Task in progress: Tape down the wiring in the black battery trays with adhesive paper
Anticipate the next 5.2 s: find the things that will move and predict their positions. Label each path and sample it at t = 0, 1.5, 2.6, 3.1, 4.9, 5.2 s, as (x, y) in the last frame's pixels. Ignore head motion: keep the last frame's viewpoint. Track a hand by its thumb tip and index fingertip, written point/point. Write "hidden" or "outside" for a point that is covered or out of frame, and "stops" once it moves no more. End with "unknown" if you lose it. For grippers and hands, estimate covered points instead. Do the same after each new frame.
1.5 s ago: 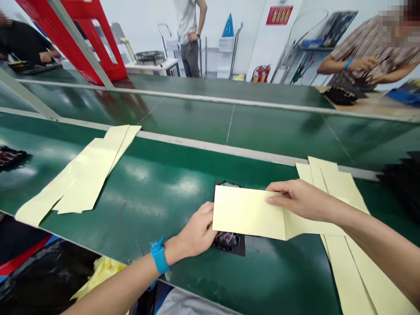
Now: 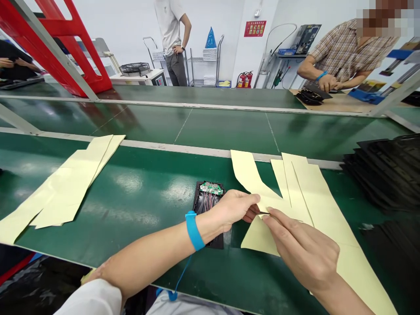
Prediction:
long yellow adhesive backing sheet: (261, 201) (276, 236) (261, 202) (252, 201) (312, 252) (282, 231)
left hand: (265, 197)/(261, 212) (286, 225)/(275, 218) (275, 225)/(274, 236) (273, 226)/(273, 236) (305, 245)/(301, 228) (277, 211)/(276, 215)
right hand: (274, 226)/(265, 222) (309, 204)/(301, 192) (292, 225)/(277, 228) (290, 227)/(280, 235) unknown

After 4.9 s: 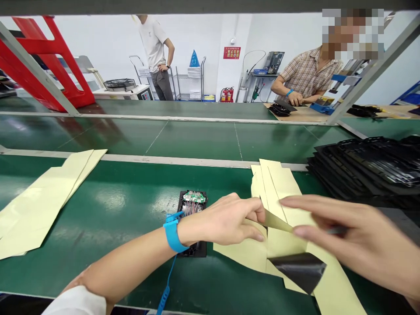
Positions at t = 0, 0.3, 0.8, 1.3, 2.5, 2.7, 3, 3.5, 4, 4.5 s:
long yellow adhesive backing sheet: (270, 245) (248, 230) (235, 222) (234, 219) (255, 224) (255, 214) (263, 217) (264, 219) (259, 210) (261, 210)
left hand: (266, 240)/(263, 226) (245, 213)/(243, 216) (215, 226)/(219, 228) (220, 243)/(221, 238) (260, 227)/(262, 229) (263, 236)/(261, 233) (252, 232)/(257, 233) (255, 231)/(254, 229) (249, 223)/(242, 230) (244, 222)/(236, 231)

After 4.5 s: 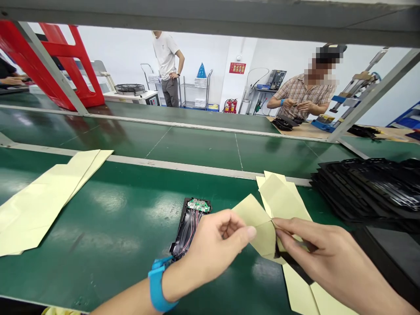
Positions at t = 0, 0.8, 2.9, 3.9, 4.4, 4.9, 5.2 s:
long yellow adhesive backing sheet: (274, 223) (271, 225) (280, 220) (307, 278) (245, 229) stops
black adhesive patch with yellow facing: hidden hidden hidden hidden hidden (234, 174) (207, 185)
left hand: (258, 234)/(248, 243) (259, 239)/(254, 243) (263, 217)/(259, 222) (249, 223)/(249, 228) (214, 247)/(221, 246) (191, 219)/(195, 218) (193, 222)/(195, 225)
right hand: (279, 233)/(271, 234) (269, 236)/(263, 243) unknown

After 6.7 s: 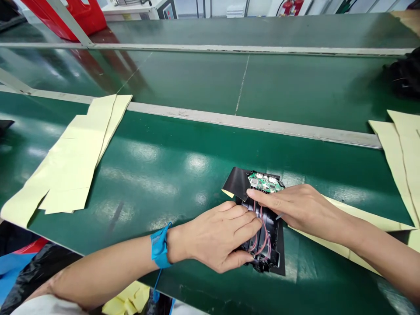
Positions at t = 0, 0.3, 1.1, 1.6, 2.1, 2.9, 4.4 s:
black adhesive patch with yellow facing: (237, 184) (238, 184) (253, 182) (251, 181) (257, 180) (315, 239) (268, 218)
left hand: (255, 261)/(264, 224) (266, 269)/(269, 221) (271, 282)/(264, 224) (284, 283)/(269, 225) (284, 284)/(268, 225) (280, 284)/(268, 230) (282, 282)/(266, 241)
right hand: (279, 200)/(250, 193) (275, 201)/(252, 193) (280, 216)/(269, 195) (278, 214)/(270, 193) (280, 214)/(275, 194) (347, 269)/(305, 209) (256, 201)/(262, 208)

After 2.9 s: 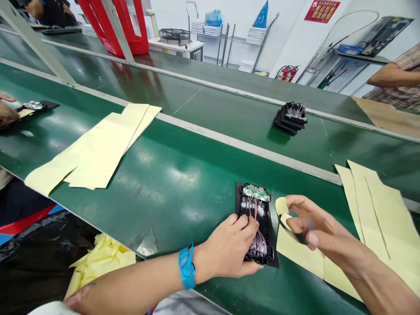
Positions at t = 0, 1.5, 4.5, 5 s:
black adhesive patch with yellow facing: (289, 220) (261, 219) hidden hidden
stack of wired black battery trays with foam sheets: (291, 118) (291, 118) (184, 95) (182, 90)
left hand: (264, 268)/(258, 228) (266, 267)/(256, 236) unknown
right hand: (303, 230)/(285, 205) (252, 203)/(255, 211) (181, 92)/(183, 96) (175, 89)/(176, 93)

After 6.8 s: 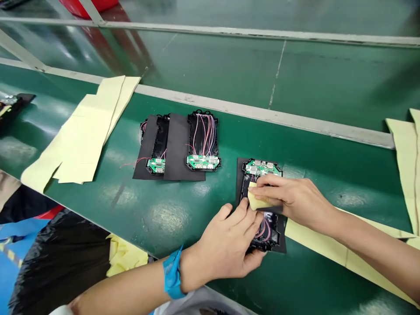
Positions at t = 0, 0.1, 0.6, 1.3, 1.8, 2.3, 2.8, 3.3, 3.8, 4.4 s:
left hand: (266, 252)/(263, 215) (265, 251)/(263, 215) (264, 253)/(264, 223) (263, 250)/(264, 224) (262, 252)/(263, 223) (262, 251)/(262, 222) (263, 253)/(263, 224) (261, 250)/(264, 225) (261, 250)/(263, 228) (258, 251)/(260, 234)
right hand: (265, 193)/(249, 196) (264, 193)/(250, 196) (259, 196)/(250, 196) (259, 199)/(249, 196) (269, 208)/(269, 213) unknown

